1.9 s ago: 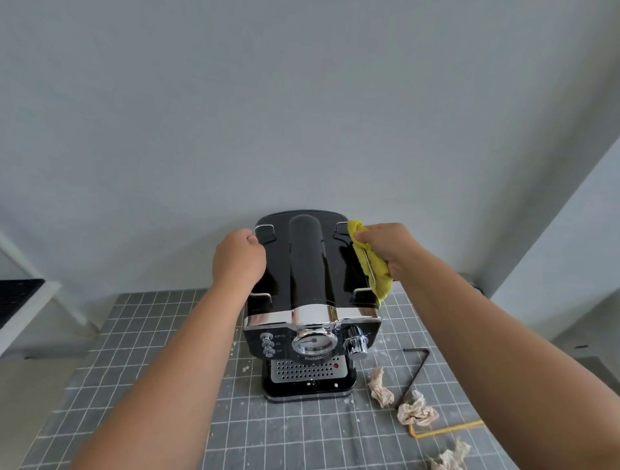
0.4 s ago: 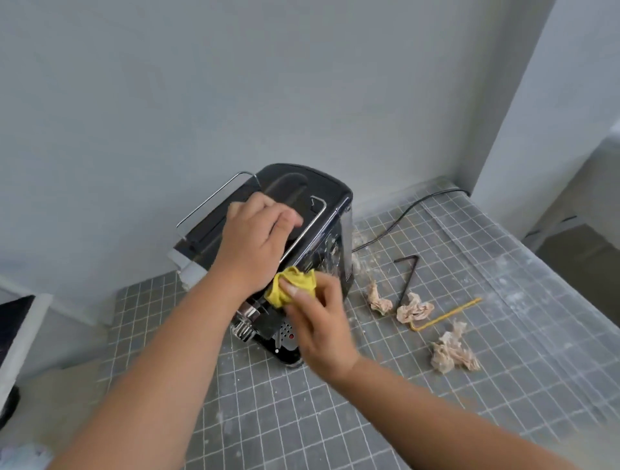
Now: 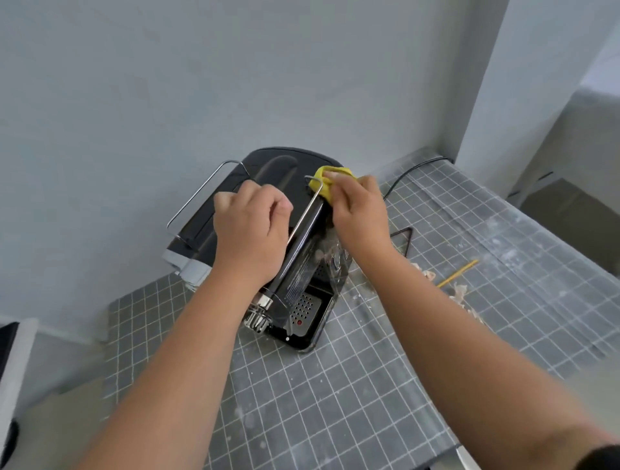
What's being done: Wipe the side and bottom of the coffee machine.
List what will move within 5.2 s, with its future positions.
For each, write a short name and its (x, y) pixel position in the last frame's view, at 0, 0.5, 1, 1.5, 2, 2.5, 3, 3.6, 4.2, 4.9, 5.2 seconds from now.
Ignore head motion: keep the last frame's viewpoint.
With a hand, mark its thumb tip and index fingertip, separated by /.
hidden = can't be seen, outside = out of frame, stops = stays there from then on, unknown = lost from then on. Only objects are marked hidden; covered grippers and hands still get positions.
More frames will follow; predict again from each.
black coffee machine: (274, 242) (279, 237) (286, 238) (286, 237) (297, 242) (284, 235) (283, 232) (277, 233) (281, 234) (281, 227) (278, 229)
yellow cleaning cloth: (329, 180) (341, 202) (343, 221) (340, 223) (326, 322) (305, 259) (298, 284) (336, 195) (331, 153) (314, 267) (336, 208)
left hand: (278, 196)/(285, 209) (299, 208)/(303, 215) (298, 212)/(303, 218) (298, 211)/(298, 223) (300, 211)/(300, 223) (297, 212)/(296, 225) (296, 210)/(296, 224) stops
right hand: (334, 184)/(326, 172) (336, 212)/(343, 190) (341, 228)/(345, 212) (337, 232)/(340, 215) (337, 301)/(331, 305) (301, 274)/(302, 247) (297, 293)/(293, 270) (332, 207)/(327, 197) (342, 162)/(326, 148) (302, 278)/(297, 266) (329, 223)/(322, 216)

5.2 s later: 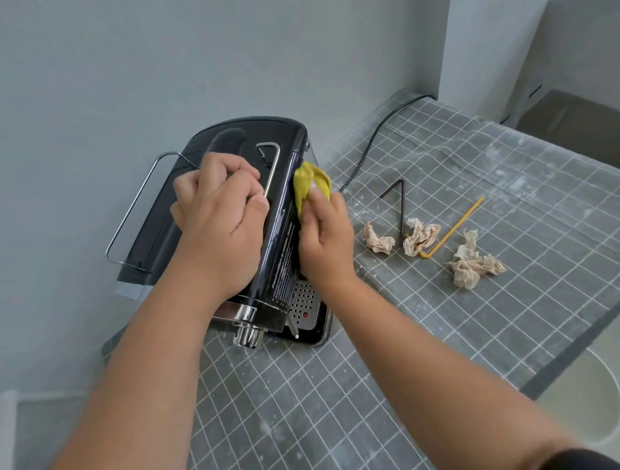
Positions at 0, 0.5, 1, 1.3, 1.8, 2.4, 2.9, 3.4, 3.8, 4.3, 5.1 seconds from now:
yellow cleaning cloth: (311, 182) (297, 181) (295, 310) (283, 312) (284, 307) (316, 193) (311, 181) (332, 328) (334, 286) (324, 292) (311, 338)
left hand: (255, 193)/(260, 212) (251, 194)/(259, 212) (246, 195)/(255, 210) (246, 197)/(255, 212) (246, 196)/(253, 210) (248, 197)/(255, 211) (247, 196)/(252, 210) (244, 197)/(251, 209) stops
right hand: (306, 202)/(296, 196) (301, 202)/(288, 192) (299, 312)/(281, 298) (288, 317)/(270, 299) (288, 317)/(274, 292) (316, 209)/(308, 196) (310, 196)/(300, 182) (338, 320)/(331, 324) (335, 281)/(333, 293) (326, 307)/(319, 285) (325, 350)/(302, 324)

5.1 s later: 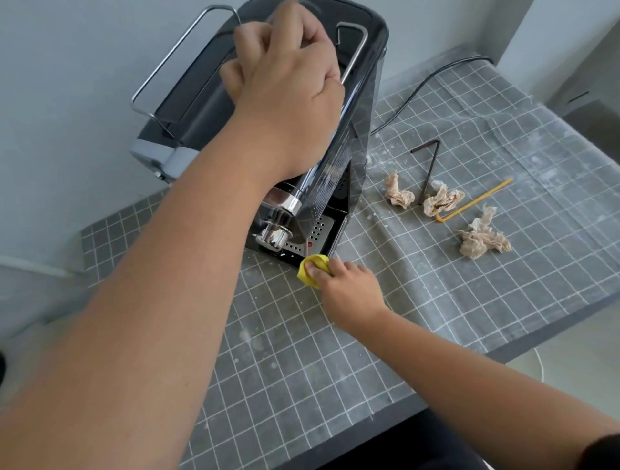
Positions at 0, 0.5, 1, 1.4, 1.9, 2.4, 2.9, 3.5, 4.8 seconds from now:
black coffee machine: (286, 136) (283, 132) (277, 136) (266, 154) (272, 148) (282, 91) (321, 122) (318, 130) (320, 130)
yellow cleaning cloth: (313, 269) (337, 218) (400, 164) (321, 96) (352, 114) outside outside (290, 70) (279, 70)
left hand: (314, 77)/(322, 92) (316, 73)/(323, 92) (206, 21)/outside (187, 29)/(189, 54) (196, 24)/(203, 42) (152, 3)/outside (214, 62)/(224, 64) (191, 51)/(205, 63) (208, 66)/(198, 57)
right hand: (324, 283)/(307, 255) (347, 228)/(333, 206) (426, 111)/(412, 99) (320, 10)/(304, 4) (369, 44)/(364, 26) outside outside (289, 74)/(274, 70) (285, 61)/(267, 52)

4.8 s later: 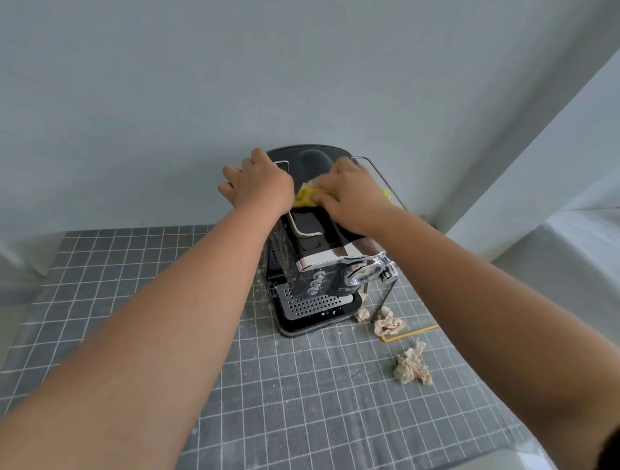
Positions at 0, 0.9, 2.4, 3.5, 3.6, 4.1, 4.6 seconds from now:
yellow cleaning cloth: (310, 196) (340, 198) (414, 231) (444, 248) (430, 253) (417, 250) (422, 269)
right hand: (316, 194)/(307, 183) (352, 198)/(340, 186) (415, 222)/(409, 218) (444, 224)/(433, 211) (421, 224)/(415, 213) (415, 235)/(389, 222) (428, 253)/(417, 240)

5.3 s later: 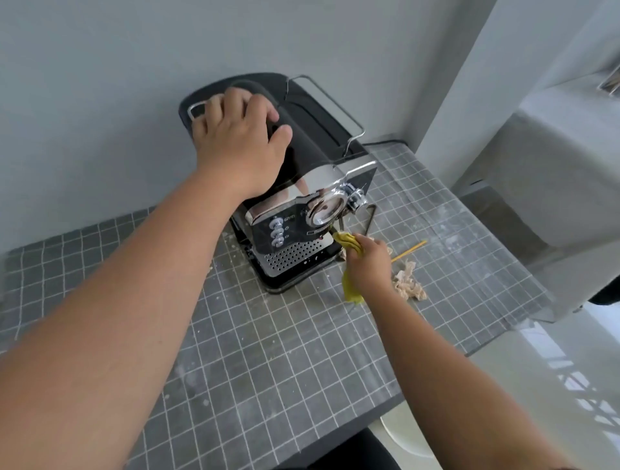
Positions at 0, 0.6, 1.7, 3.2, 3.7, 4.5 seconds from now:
black coffee machine: (291, 179) (286, 180) (292, 180) (294, 173) (289, 173) (278, 176)
yellow cleaning cloth: (349, 262) (294, 271) (319, 257) (252, 269) (294, 315) (229, 331)
left hand: (284, 122)/(273, 115) (283, 125)/(269, 114) (281, 126)/(263, 113) (275, 123)/(264, 113) (256, 111)/(250, 102) (204, 346)/(196, 324)
right hand: (352, 243)/(351, 234) (293, 278)/(295, 265) (325, 269)/(322, 259) (263, 270)/(255, 261) (273, 301)/(273, 304) (217, 338)/(219, 326)

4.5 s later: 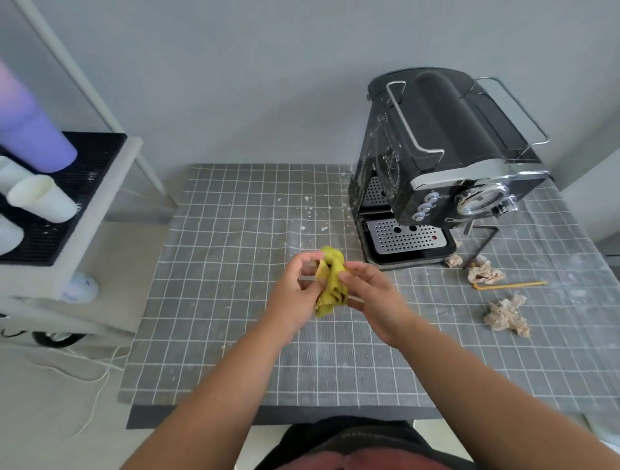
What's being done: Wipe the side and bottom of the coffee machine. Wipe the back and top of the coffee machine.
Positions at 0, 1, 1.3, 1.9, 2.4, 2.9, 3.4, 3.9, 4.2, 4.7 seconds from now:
black coffee machine: (436, 165) (436, 165) (436, 165) (436, 165) (433, 168) (436, 150) (447, 169) (446, 163) (446, 163) (440, 167)
yellow cleaning cloth: (329, 281) (323, 302) (319, 268) (315, 310) (315, 310) (315, 310) (315, 310) (315, 310) (315, 310) (306, 313)
left hand: (326, 276)/(328, 256) (300, 306)/(318, 313) (292, 258)/(284, 249) (320, 188)/(315, 166) (411, 114)/(407, 107) (433, 112)/(395, 119) (494, 145)/(458, 150) (483, 144)/(468, 150) (484, 143)/(468, 149) (479, 108)/(460, 116)
right hand: (340, 274)/(338, 268) (326, 275)/(323, 278) (348, 250)/(344, 256) (497, 232)/(501, 215) (526, 88)/(524, 93) (501, 57)/(494, 66) (481, 71)/(474, 77) (445, 236)/(434, 238) (335, 306)/(353, 274) (339, 292)/(352, 285)

